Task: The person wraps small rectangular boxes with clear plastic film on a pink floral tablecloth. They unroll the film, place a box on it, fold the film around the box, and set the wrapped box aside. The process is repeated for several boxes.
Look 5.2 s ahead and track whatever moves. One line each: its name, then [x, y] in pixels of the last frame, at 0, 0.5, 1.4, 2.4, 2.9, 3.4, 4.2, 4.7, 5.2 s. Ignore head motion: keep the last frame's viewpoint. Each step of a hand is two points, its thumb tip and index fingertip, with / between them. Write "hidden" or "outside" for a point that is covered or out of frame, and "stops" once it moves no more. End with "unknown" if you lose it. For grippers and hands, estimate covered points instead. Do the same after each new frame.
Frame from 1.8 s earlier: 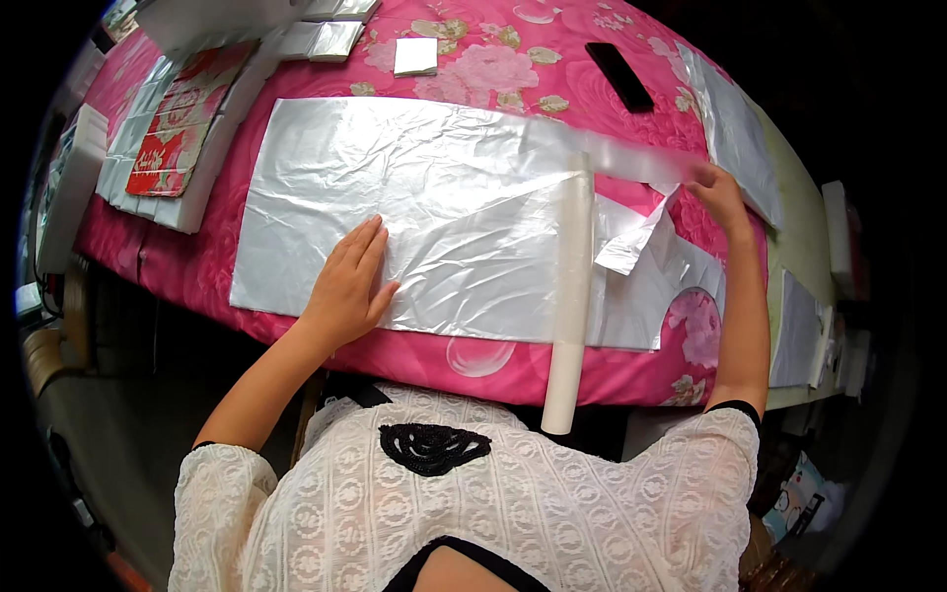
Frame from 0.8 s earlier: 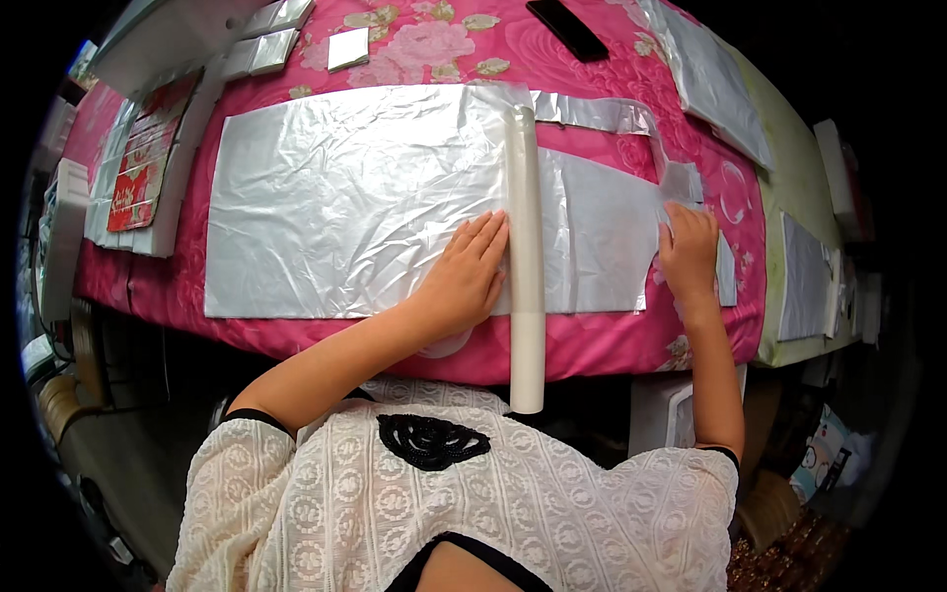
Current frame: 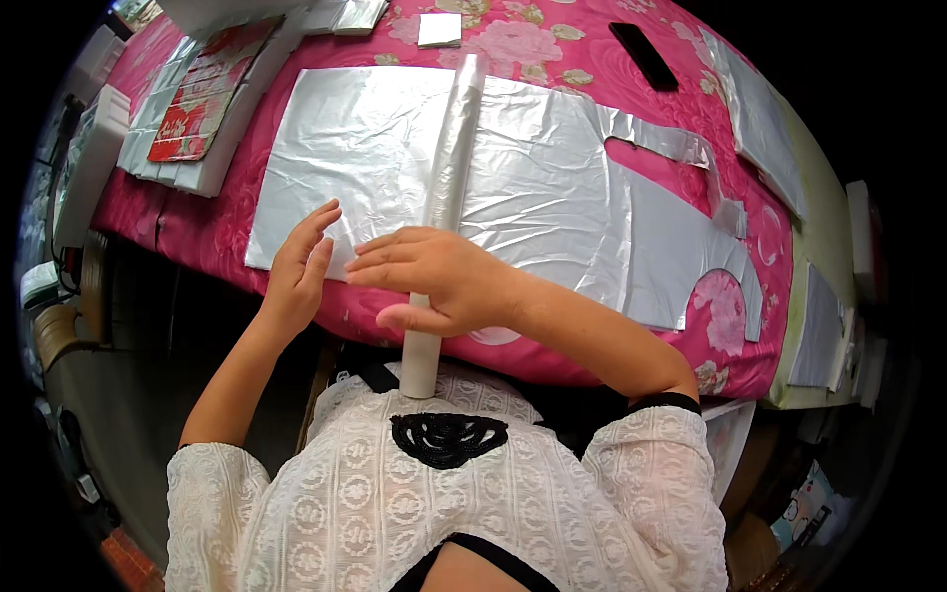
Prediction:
white plastic tube: [441, 222] [319, 212] [388, 158] [391, 290] [391, 296] [366, 345] [481, 203] [478, 203] [611, 162]
thin translucent plastic apron: [422, 181] [329, 174] [407, 119] [425, 255] [423, 259] [521, 201] [502, 195] [491, 187] [488, 208]
left hand: [329, 244]/[338, 212] [301, 322]/[273, 274] [380, 314]/[377, 276] [359, 354]/[373, 354] [355, 371]/[374, 362] [333, 401]/[342, 386] [465, 274]/[489, 227] [470, 361]/[485, 285] [476, 361]/[489, 286]
right hand: [384, 327]/[360, 284] [298, 233]/[283, 196] [369, 106]/[390, 92] [542, 121]/[540, 121] [480, 175]/[486, 186] [595, 132]/[592, 139] [548, 120]/[549, 126] [532, 156]/[537, 124] [616, 180]/[621, 144]

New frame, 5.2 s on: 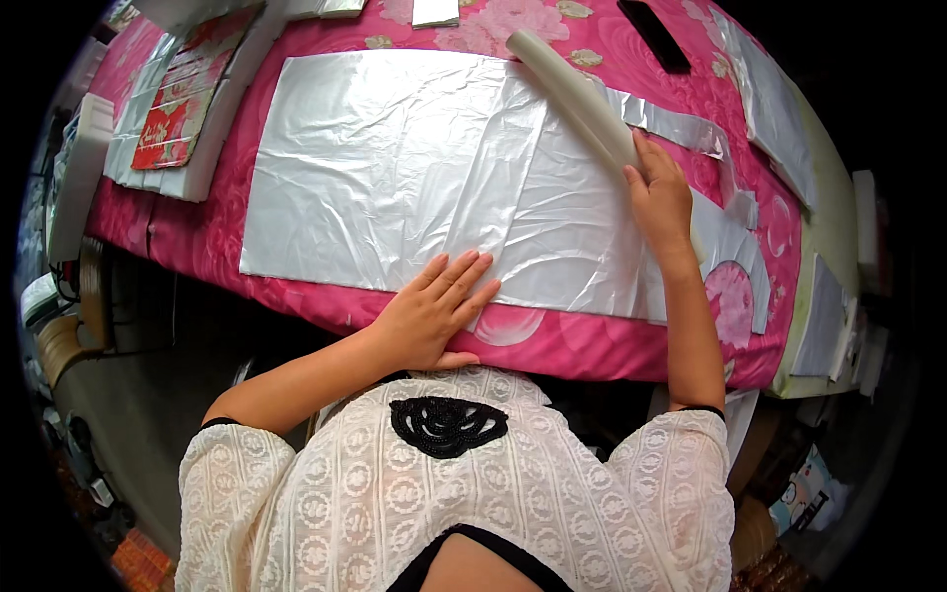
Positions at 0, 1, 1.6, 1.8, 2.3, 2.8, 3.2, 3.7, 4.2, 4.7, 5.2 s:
white plastic tube: [618, 148] [499, 100] stops
thin translucent plastic apron: [488, 200] [476, 224] [475, 240] [475, 239] [486, 184] [487, 174] [489, 235] [480, 248] [475, 206] [486, 208] [463, 205]
left hand: [481, 359]/[492, 282] [440, 343]/[452, 325] [439, 277]/[469, 234] [449, 261]/[472, 223] [487, 259]/[484, 190] [464, 227]/[477, 196] [463, 284]/[471, 256] [444, 283]/[478, 251] [453, 218]/[433, 169] [512, 263]/[478, 171] [462, 259]/[439, 182]
right hand: [624, 167]/[629, 130] [508, 265]/[468, 238] [495, 256]/[476, 235] [509, 246]/[491, 230] [504, 196]/[504, 206] [511, 203]/[498, 170] [520, 244]/[494, 235] [513, 266]/[497, 255] [498, 208]/[510, 234] [494, 208]/[510, 231] [474, 215]/[479, 169]

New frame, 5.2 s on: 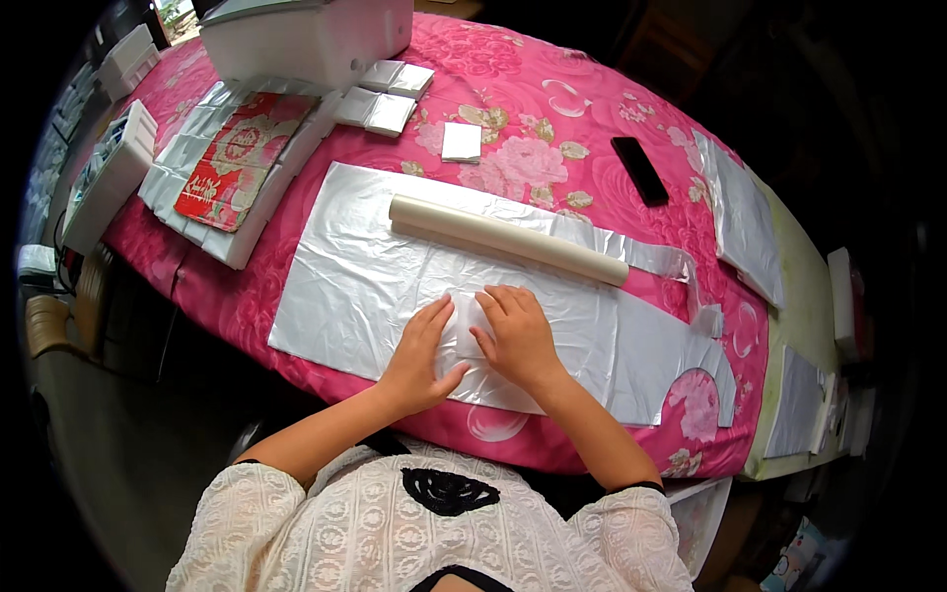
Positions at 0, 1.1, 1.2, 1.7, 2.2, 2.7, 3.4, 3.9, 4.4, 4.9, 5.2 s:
white plastic tube: [509, 238] [509, 238] [509, 238] [502, 327] [557, 360] [563, 356] [566, 359] [563, 360] [566, 352] stops
thin translucent plastic apron: [471, 326] [470, 142] stops
thin translucent plastic apron: [444, 281] [444, 281] [444, 281] [444, 281] [582, 340] [593, 348] [474, 307] [502, 305] [509, 297] [501, 296] [490, 300]
left hand: [463, 368]/[452, 304] [370, 389]/[371, 351] [369, 388]/[370, 349] [489, 385]/[505, 320] [560, 416]/[578, 364] [547, 364]/[547, 361] [352, 256]/[361, 241] [541, 350]/[554, 304] [537, 351]/[549, 304] unknown
right hand: [475, 333]/[484, 295] [482, 155]/[500, 151] [483, 160]/[501, 155] [538, 369]/[541, 337] [714, 370]/[717, 361] [528, 423]/[542, 403] [537, 451]/[559, 458] [551, 417]/[562, 427] [632, 233]/[613, 230] [805, 256]/[788, 233] [513, 186]/[504, 165]

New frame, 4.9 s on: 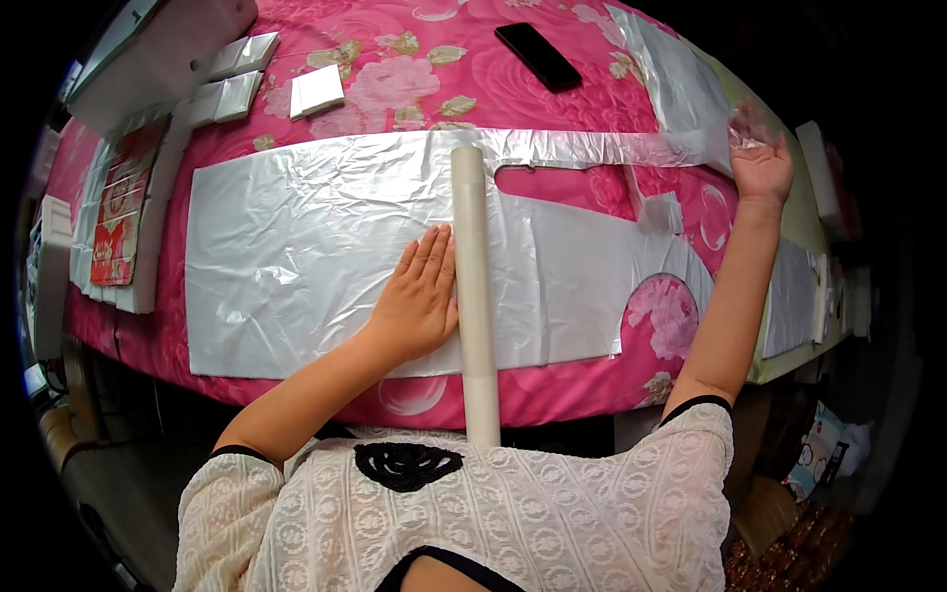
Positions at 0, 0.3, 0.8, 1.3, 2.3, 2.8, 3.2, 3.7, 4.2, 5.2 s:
white plastic tube: [473, 293] [473, 293] [473, 293] [475, 299] [232, 305] [229, 327] [316, 307] [321, 361] [325, 369] [379, 301]
thin translucent plastic apron: [392, 244] [364, 257] [355, 244] [351, 264] [246, 260] [246, 274] [325, 260] [341, 318] [339, 328] [401, 260]
right hand: [778, 128]/[750, 101] [317, 126]/[323, 102] [199, 325]/[188, 248] [482, 342]/[468, 286] [205, 315]/[193, 287] [185, 256]/[209, 216] [276, 249]/[299, 218] [404, 166]/[417, 157] [380, 231]/[391, 239] [424, 158]/[430, 163]

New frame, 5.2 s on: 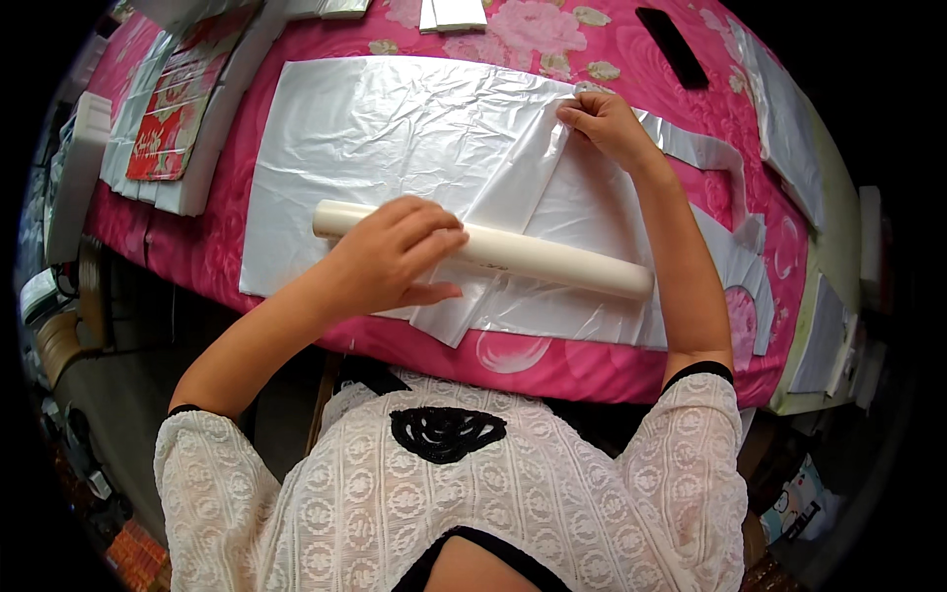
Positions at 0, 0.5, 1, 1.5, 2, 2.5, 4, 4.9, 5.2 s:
white plastic tube: [485, 246] [487, 248] [651, 183] [502, 157] [514, 106] stops
thin translucent plastic apron: [507, 207] [502, 201] [493, 222] [493, 229] [480, 257] [482, 280] [494, 201] [492, 267] [492, 232]
left hand: [447, 297]/[452, 256] [474, 387]/[493, 305] [482, 380]/[498, 304] [481, 369]/[505, 324] [441, 374]/[459, 355] [450, 361]/[465, 334] [478, 267]/[488, 223] [467, 340]/[490, 276] [473, 271]/[479, 223]
right hand: [557, 110]/[558, 117] [550, 150]/[564, 108] [634, 202]/[653, 172] [521, 178]/[513, 137] [512, 276]/[482, 250] [505, 288]/[482, 266] [513, 237]/[507, 192] [520, 288]/[506, 273] [522, 251]/[517, 242]

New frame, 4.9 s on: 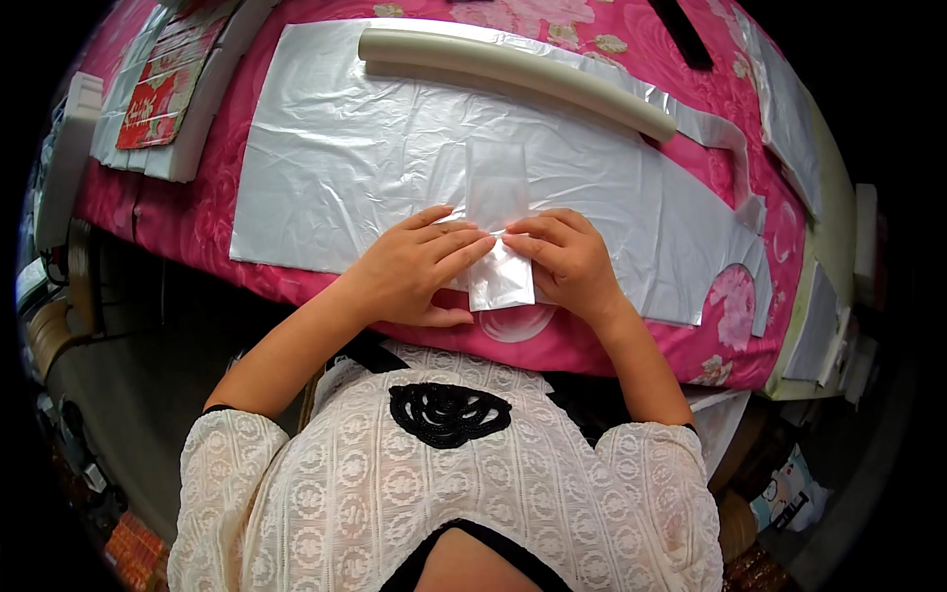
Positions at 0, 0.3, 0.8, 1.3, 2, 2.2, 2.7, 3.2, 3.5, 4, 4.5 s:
white plastic tube: [524, 70] [524, 70] [524, 70] [524, 70] [524, 70] [524, 70] [524, 70] [519, 79] [515, 177] [526, 207] [515, 208]
thin translucent plastic apron: [499, 229] [500, 193] [507, 186] [502, 192] [360, 282] [351, 309] outside outside stops
thin translucent plastic apron: [436, 163] [436, 163] [436, 163] [436, 163] [436, 163] [436, 163] [436, 163] [436, 163] [436, 163] [436, 163] [655, 208]
left hand: [469, 308]/[495, 239] [477, 235]/[485, 185] [499, 213]/[500, 141] [533, 249]/[504, 145] [351, 326]/[364, 324] [360, 334]/[363, 326] [372, 299]/[369, 255] [398, 294]/[409, 250] [488, 254]/[497, 171] [560, 264]/[576, 180] [409, 143]/[384, 76]
right hand: [525, 255]/[511, 238] [528, 216]/[522, 207] [518, 189]/[524, 209] [531, 216]/[552, 202] [340, 308]/[339, 241] [354, 316]/[333, 288] outside [567, 92]/[580, 63] [557, 245]/[566, 205] [722, 205]/[753, 190] [766, 196]/[772, 204]

